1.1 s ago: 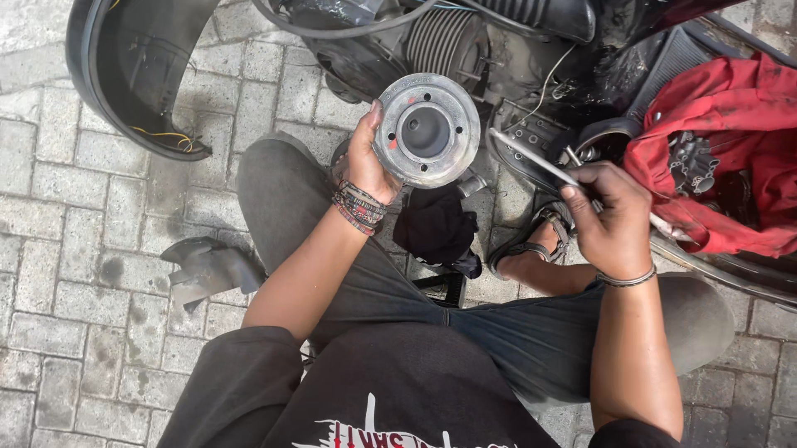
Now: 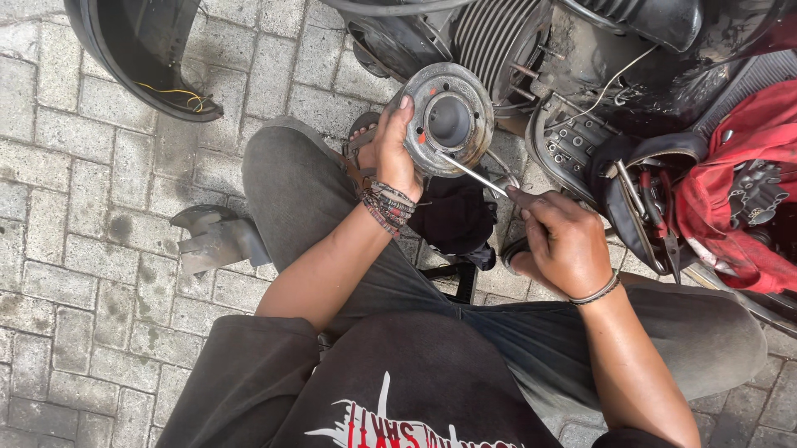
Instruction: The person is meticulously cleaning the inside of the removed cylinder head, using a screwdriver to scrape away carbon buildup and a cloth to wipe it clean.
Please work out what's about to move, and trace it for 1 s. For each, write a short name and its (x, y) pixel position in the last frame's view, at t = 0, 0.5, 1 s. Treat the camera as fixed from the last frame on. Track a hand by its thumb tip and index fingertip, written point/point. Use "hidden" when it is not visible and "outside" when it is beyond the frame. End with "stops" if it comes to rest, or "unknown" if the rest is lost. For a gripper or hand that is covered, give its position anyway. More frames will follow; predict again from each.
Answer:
round metal cylinder head: (446, 119) (444, 121) (448, 137)
screwdriver with long metal shaft: (493, 187) (527, 182) (536, 178)
left hand: (407, 106)/(402, 99) (402, 108)/(409, 102) (411, 110)/(419, 109)
right hand: (527, 220)/(510, 210) (560, 212)/(551, 211) (571, 194)/(564, 200)

